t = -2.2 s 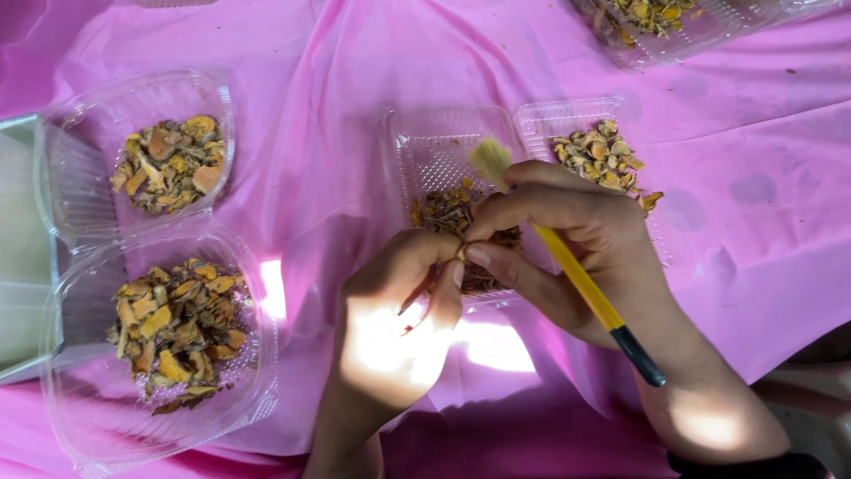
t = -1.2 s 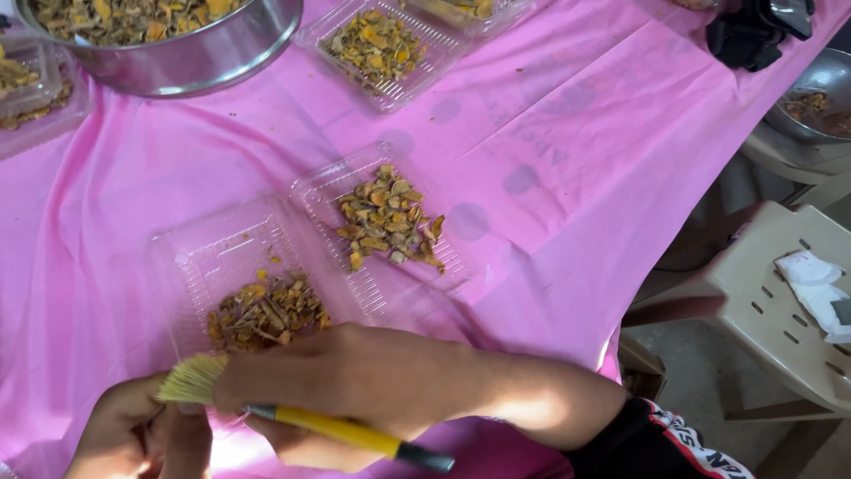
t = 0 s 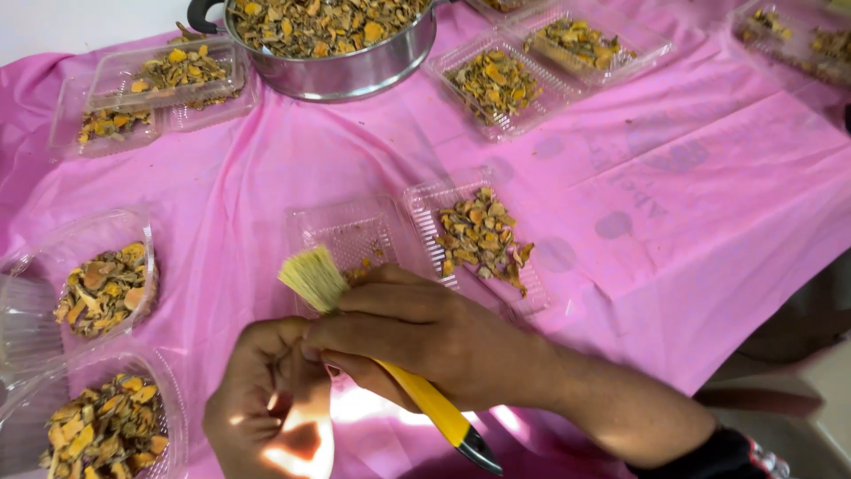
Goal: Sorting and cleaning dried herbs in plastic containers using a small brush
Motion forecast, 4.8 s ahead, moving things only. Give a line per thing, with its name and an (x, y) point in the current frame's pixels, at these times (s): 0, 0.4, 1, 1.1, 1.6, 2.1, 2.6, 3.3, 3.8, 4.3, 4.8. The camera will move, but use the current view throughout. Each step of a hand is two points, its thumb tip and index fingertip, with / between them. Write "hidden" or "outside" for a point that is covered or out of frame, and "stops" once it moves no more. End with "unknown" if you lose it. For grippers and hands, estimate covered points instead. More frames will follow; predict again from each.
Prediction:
yellow-handled brush: (391, 365) (416, 342) (444, 342) (449, 366) (456, 323) (505, 248) (405, 294) (415, 315) (416, 345) (447, 394) (418, 427)
small orange dried herb piece: hidden hidden (361, 331) (343, 325) (337, 330) hidden hidden hidden hidden hidden hidden
pale yellow dried herb slice: hidden hidden hidden hidden hidden hidden hidden (328, 315) (343, 335) (330, 334) (321, 324)
left hand: (310, 374)/(323, 347) (339, 360)/(350, 356) (347, 346)/(356, 339) (333, 338)/(344, 331) (327, 343)/(338, 343) (282, 328)/(291, 311) (294, 327)/(294, 309) (318, 343)/(328, 325) (339, 354)/(334, 356) (331, 358)/(321, 355) (331, 354)/(314, 360)
right hand: (328, 366)/(312, 346) (347, 354)/(341, 336) (379, 331)/(367, 313) (393, 353)/(379, 319) (403, 312)/(387, 315) (448, 236)/(460, 238) (365, 315)/(348, 290) (343, 311)/(343, 308) (357, 332)/(351, 314) (384, 364)/(381, 345) (355, 387)/(345, 372)

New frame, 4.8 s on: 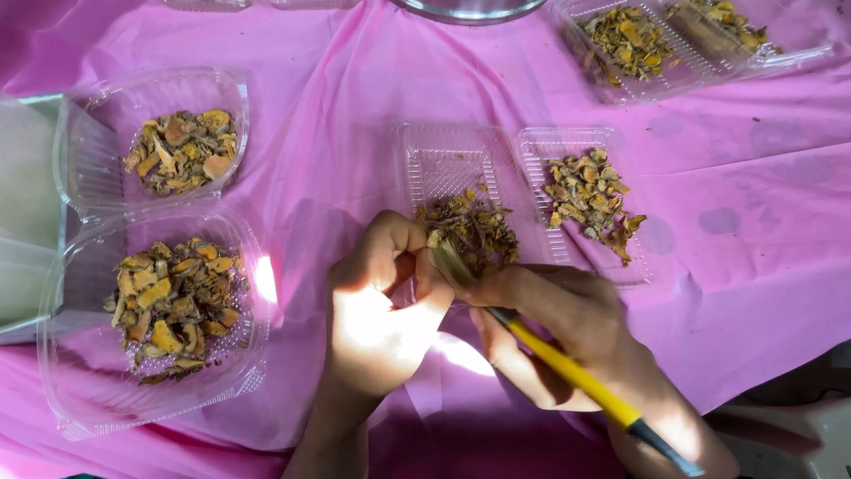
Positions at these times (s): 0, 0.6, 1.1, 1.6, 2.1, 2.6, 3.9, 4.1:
yellow-handled brush: (558, 361) (562, 306) (550, 323) (591, 332) (580, 358) (541, 304) (472, 222) (507, 228)
pale yellow dried herb slice: (435, 239) (477, 257) (465, 269) (447, 249) (432, 244) (467, 271) hidden hidden
left hand: (435, 274)/(426, 273) (459, 272)/(461, 268) (462, 288)/(462, 296) (443, 267)/(449, 279) (428, 259)/(433, 254) (461, 281)/(457, 291) (418, 239)/(418, 199) (419, 247)/(432, 217)
right hand: (485, 307)/(476, 289) (501, 281)/(502, 279) (493, 296)/(494, 286) (530, 308)/(535, 283) (513, 308)/(499, 296) (479, 285)/(484, 266) (434, 240)/(434, 242) (447, 239)/(446, 238)

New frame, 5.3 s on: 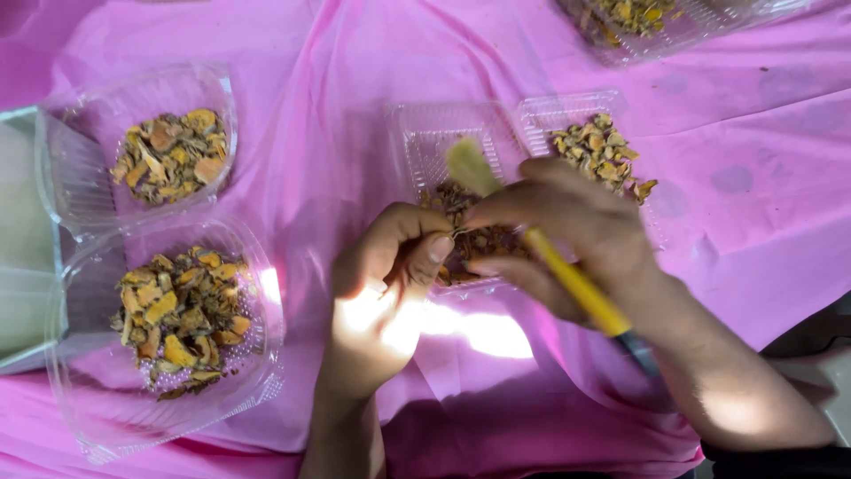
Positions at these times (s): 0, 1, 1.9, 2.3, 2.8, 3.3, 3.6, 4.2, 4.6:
yellow-handled brush: (553, 258) (621, 278) (566, 195) (537, 202) (532, 221) (529, 237) (559, 227) (562, 234) (648, 273)
thin dried herb sliver: (456, 232) (436, 217) hidden hidden hidden hidden hidden hidden hidden
left hand: (439, 242)/(448, 245) (432, 230)/(434, 237) (428, 232)/(444, 206) (430, 229)/(444, 210) (429, 231)/(444, 215) (428, 230)/(440, 215) (439, 233)/(453, 219) (438, 244)/(452, 255) (423, 246)/(430, 256)
right hand: (483, 259)/(480, 218) (540, 236)/(509, 235) (507, 205)/(491, 187) (493, 225)/(475, 201) (491, 223)/(484, 227) (539, 223)/(483, 231) (494, 232)/(488, 227) (487, 216)/(471, 205) (541, 235)/(547, 206)

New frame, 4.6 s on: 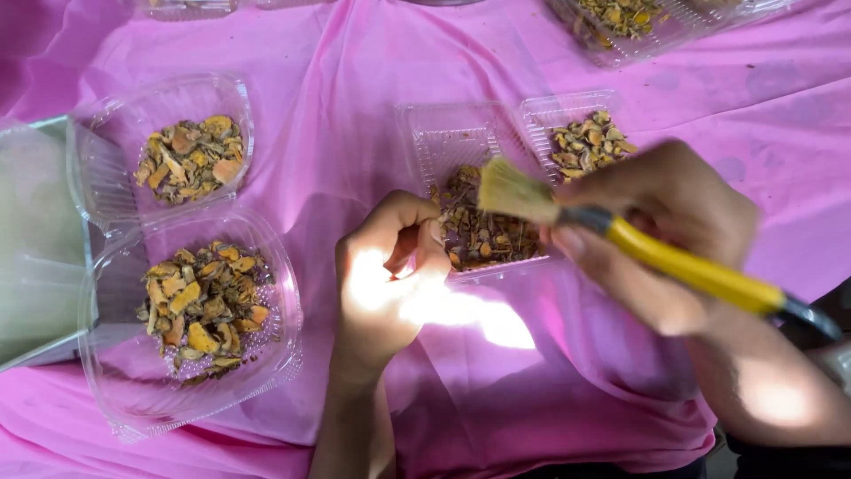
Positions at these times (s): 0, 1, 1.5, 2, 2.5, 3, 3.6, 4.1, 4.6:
yellow-handled brush: (645, 249) (548, 241) (588, 273) (573, 288) (586, 206) (595, 208) (546, 216) (557, 206) (542, 220)
thin dried herb sliver: (440, 221) (464, 212) (440, 223) (435, 214) (506, 176) hidden hidden hidden hidden
left hand: (430, 234)/(437, 244) (446, 240)/(449, 226) (439, 241)/(439, 243) (422, 235)/(424, 240) (432, 223)/(444, 208) (441, 246)/(454, 210) (428, 249)/(441, 230) (420, 232)/(443, 218) (462, 242)/(469, 231)
right hand: (542, 218)/(547, 191) (475, 226)/(475, 212) (511, 248)/(508, 208) (510, 278)/(490, 260) (509, 186)/(508, 179) (538, 226)/(527, 221) (515, 251)/(506, 243) (492, 236)/(487, 204) (479, 239)/(474, 211)

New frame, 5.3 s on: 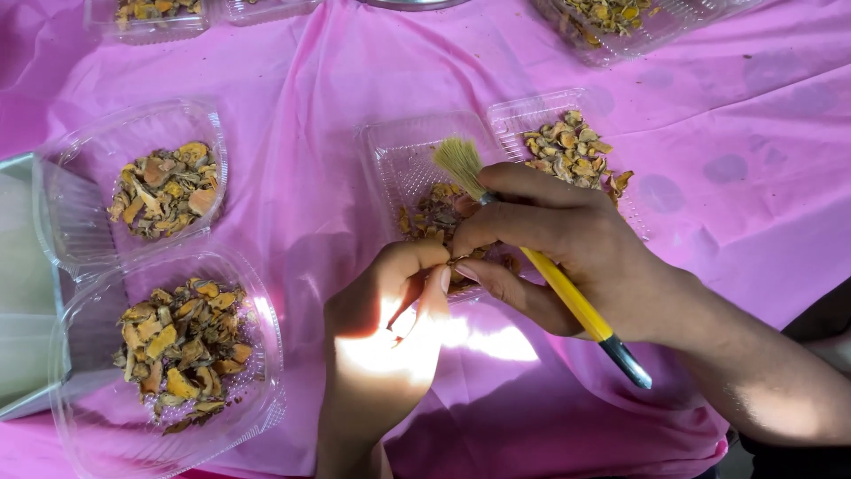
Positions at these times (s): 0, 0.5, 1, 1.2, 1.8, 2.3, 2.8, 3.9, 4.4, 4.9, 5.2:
yellow-handled brush: (539, 261) (575, 319) (578, 309) (515, 278) (551, 266) (590, 319) (558, 284) (516, 236) (533, 245) (593, 278) (616, 272)
small tan dried herb piece: (452, 262) (421, 251) (424, 251) (441, 265) (455, 263) (437, 260) (458, 261) hidden hidden hidden hidden
small orange dried herb piece: hidden hidden hidden hidden hidden hidden hidden hidden (456, 260) (433, 245) (429, 240)
left hand: (443, 274)/(449, 258) (421, 269)/(424, 279) (424, 271)/(426, 269) (438, 277)/(444, 279) (447, 275)/(459, 267) (428, 274)/(429, 277) (444, 276)/(449, 272) (413, 253)/(427, 230) (443, 269)/(455, 266) (428, 259)/(438, 266) (422, 261)/(428, 266)
right hand: (468, 272)/(459, 251) (506, 305)/(515, 238) (500, 290)/(485, 266) (459, 273)/(445, 241) (467, 261)/(458, 255) (515, 297)/(496, 273) (477, 271)/(469, 253) (470, 264)/(460, 256) (461, 266)/(468, 262) (511, 255)/(509, 204) (523, 263)/(518, 244)

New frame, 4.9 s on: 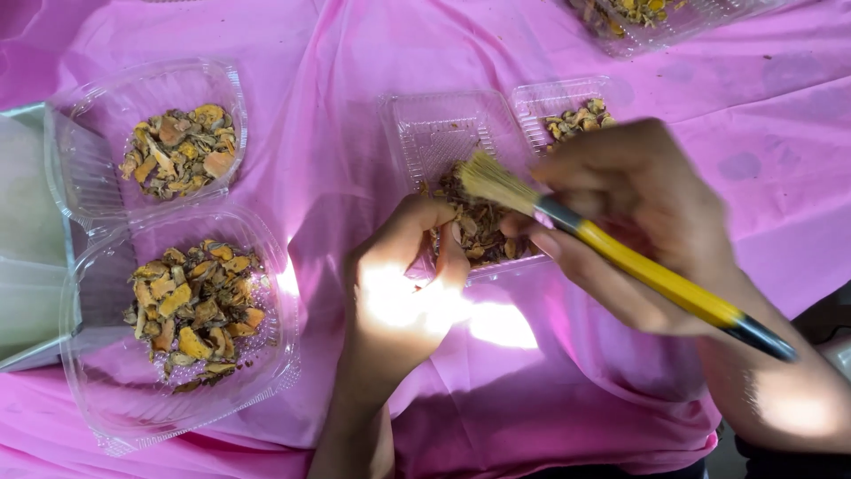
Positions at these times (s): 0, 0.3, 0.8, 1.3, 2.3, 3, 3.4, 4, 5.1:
yellow-handled brush: (618, 254) (639, 252) (601, 301) (570, 247) (612, 296) (538, 259) (656, 174) (562, 188) (547, 149)
small orange dried herb piece: (453, 220) (448, 215) (446, 217) (472, 232) (457, 242) (458, 241) (578, 148) hidden hidden
left hand: (447, 233)/(457, 241) (439, 236)/(446, 241) (437, 234)/(449, 235) (463, 249)/(470, 242) (440, 260)/(449, 258) (442, 249)/(446, 256) (431, 226)/(445, 212) (424, 225)/(437, 199) (426, 224)/(438, 210)
right hand: (535, 230)/(538, 177) (545, 241)/(541, 221) (536, 272)/(509, 254) (505, 238)/(493, 212) (539, 276)/(523, 251) (472, 255)/(465, 246) (591, 158)/(586, 159) (510, 231)/(506, 209) (506, 180)/(492, 174)

